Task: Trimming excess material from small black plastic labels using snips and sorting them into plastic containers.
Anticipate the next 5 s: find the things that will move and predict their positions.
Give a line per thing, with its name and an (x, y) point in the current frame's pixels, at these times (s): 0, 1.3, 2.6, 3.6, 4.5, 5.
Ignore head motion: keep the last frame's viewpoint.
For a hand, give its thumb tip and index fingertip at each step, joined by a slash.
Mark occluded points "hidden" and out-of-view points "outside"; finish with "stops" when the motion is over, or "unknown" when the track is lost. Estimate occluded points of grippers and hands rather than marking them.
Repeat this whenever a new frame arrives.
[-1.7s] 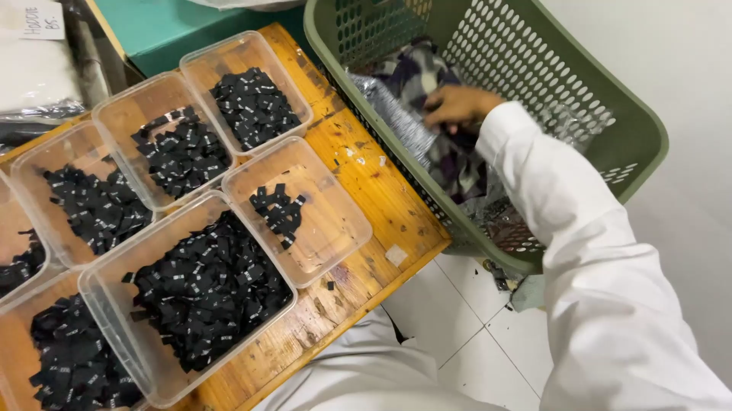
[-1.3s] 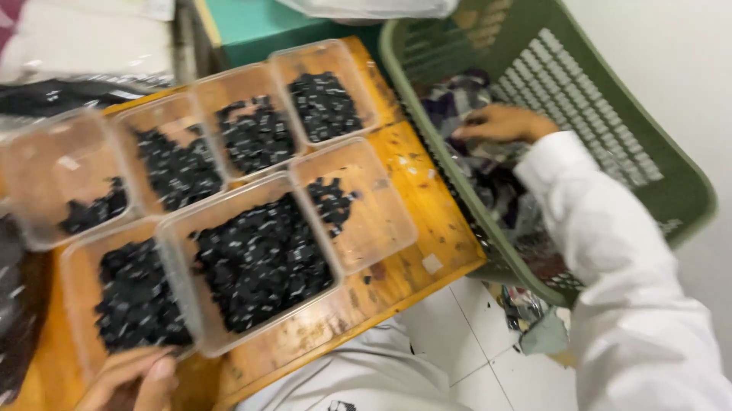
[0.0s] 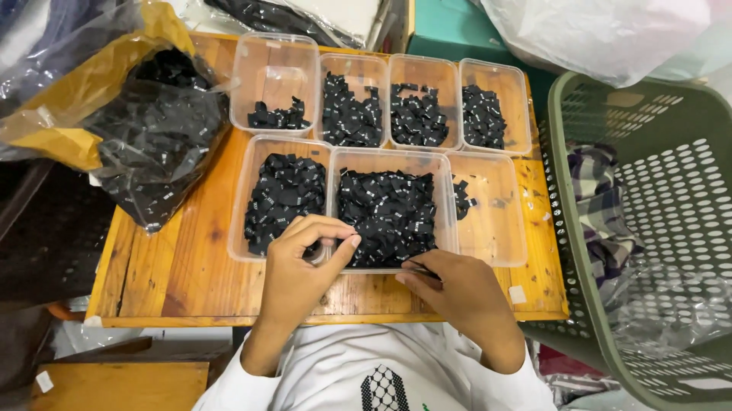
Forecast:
black thread snips: (421, 272) (453, 239) (449, 238) (433, 263) (417, 265) (420, 263)
left hand: (356, 239)/(356, 236) (405, 231)/(406, 224) (395, 231)/(396, 227) (396, 236)/(397, 236) (401, 232)/(402, 237) (403, 236)/(404, 239)
right hand: (400, 277)/(404, 270) (410, 235)/(412, 230) (413, 240)/(411, 222) (447, 238)/(403, 230) (428, 253)/(410, 248) (429, 254)/(415, 251)

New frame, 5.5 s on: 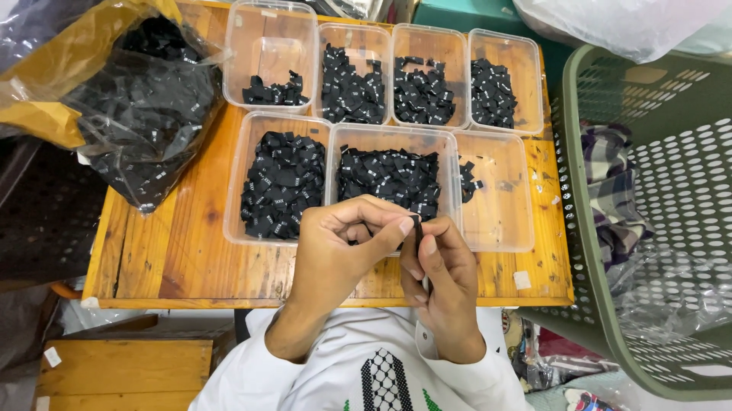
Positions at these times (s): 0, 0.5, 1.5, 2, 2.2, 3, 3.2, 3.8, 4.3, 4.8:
black thread snips: (421, 251) (424, 252) (421, 248) (436, 250) (451, 232) (453, 231) (453, 230) (454, 235) (436, 240) (421, 246)
left hand: (407, 223)/(405, 230) (408, 223)/(408, 226) (407, 223)/(407, 224) (403, 220)/(401, 226) (407, 220)/(408, 228) (408, 229)/(409, 234) (409, 228)/(409, 235) (413, 237)/(414, 235) (405, 220)/(405, 225) (409, 220)/(406, 220)
right hand: (430, 240)/(418, 238) (436, 239)/(422, 243) (431, 241)/(419, 240) (448, 237)/(423, 228) (428, 233)/(424, 226) (429, 233)/(425, 231) (427, 233)/(425, 230) (425, 233)/(424, 238) (445, 230)/(416, 214) (439, 236)/(403, 227)

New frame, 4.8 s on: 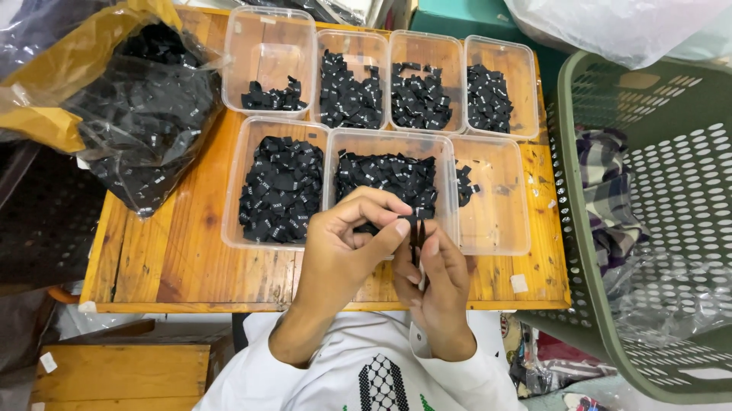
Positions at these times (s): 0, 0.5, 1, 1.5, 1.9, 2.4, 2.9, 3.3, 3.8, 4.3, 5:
right hand: (436, 239)/(401, 230) (433, 239)/(414, 244) (434, 238)/(414, 240) (437, 238)/(414, 235) (437, 240)/(414, 235) (437, 240)/(415, 236) (443, 237)/(416, 234) (438, 237)/(418, 234) (438, 237)/(418, 236) (449, 234)/(419, 233) (438, 235)/(415, 238)

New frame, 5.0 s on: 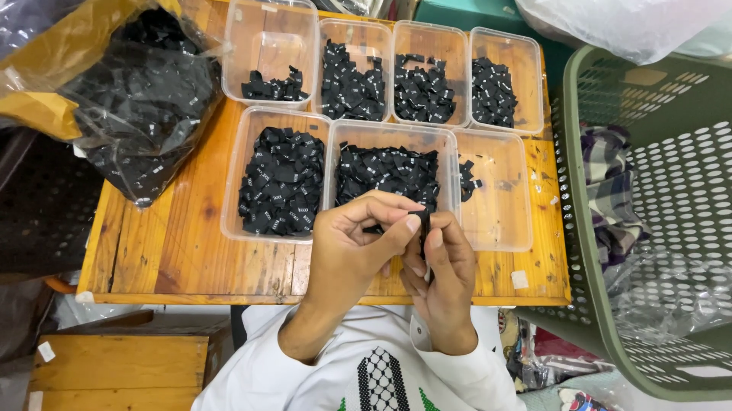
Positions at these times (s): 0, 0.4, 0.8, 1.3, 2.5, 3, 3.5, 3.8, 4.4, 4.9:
black thread snips: (426, 244) (426, 244) (442, 240) (458, 229) (463, 229) (458, 237) (460, 235) (593, 213) (601, 118) (537, 87)
small black label: (420, 217) (421, 218) (416, 215) (429, 226) (422, 225) (422, 228) (421, 232) (551, 204) (561, 119) (508, 93)
left hand: (415, 222)/(414, 219) (416, 224)/(415, 221) (414, 221)/(413, 220) (424, 237)/(422, 222) (413, 236)/(413, 225) (413, 240)/(414, 224) (413, 235)/(420, 212) (366, 261)/(375, 249) (304, 288)/(312, 305) (312, 286)/(320, 299)
right hand: (441, 231)/(417, 234) (443, 231)/(420, 235) (463, 227)/(427, 216) (436, 230)/(433, 224) (440, 234)/(436, 220) (428, 238)/(428, 231) (430, 238)/(433, 233) (554, 213)/(554, 213) (566, 118)/(563, 131) (513, 90)/(534, 103)

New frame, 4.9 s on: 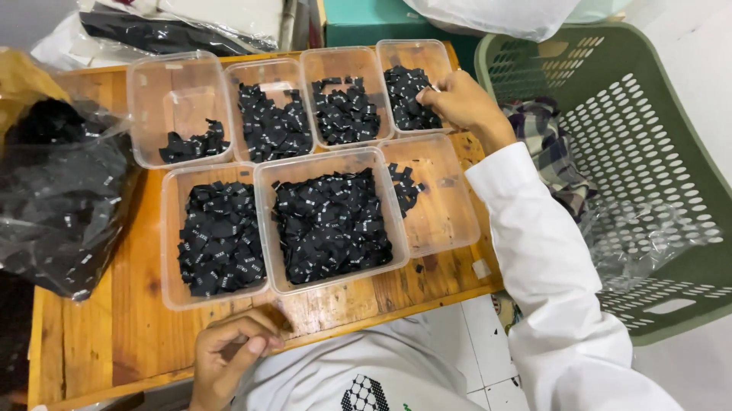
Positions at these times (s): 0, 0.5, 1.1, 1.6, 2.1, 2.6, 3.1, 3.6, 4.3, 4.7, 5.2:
black thread snips: (440, 89) (480, 140) (424, 261) (414, 260) (410, 264) (416, 247) (397, 223) (374, 197) (372, 175) (375, 175) (379, 172)
right hand: (422, 96)/(442, 105) (448, 150)/(439, 133) (414, 265)/(410, 247) (409, 255)/(401, 239) (403, 262)/(399, 245) (414, 244)/(406, 227) (384, 228)/(381, 213) (360, 198)/(354, 180) (361, 177)/(348, 167) (364, 177)/(351, 166) (368, 174)/(354, 163)

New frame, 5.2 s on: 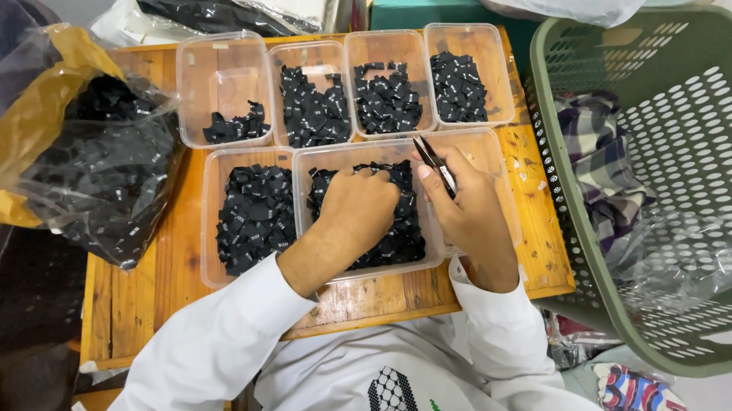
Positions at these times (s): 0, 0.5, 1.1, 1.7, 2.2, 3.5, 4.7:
black thread snips: (436, 166) (433, 167) (437, 167) (433, 172) (428, 180) (445, 154) (412, 162)
small black label: hidden hidden hidden (382, 180) (387, 189) (388, 161) (379, 170)
left hand: (380, 205)/(384, 199) (382, 205)/(391, 186) (392, 193)/(397, 192) (379, 187)/(380, 191) (375, 193)/(387, 186) (371, 172)/(373, 145) (369, 175)/(370, 137)
right hand: (424, 167)/(410, 154) (425, 167)/(412, 154) (427, 164)/(413, 152) (416, 174)/(405, 164) (396, 190)/(397, 179) (413, 162)/(411, 141) (381, 181)/(384, 171)

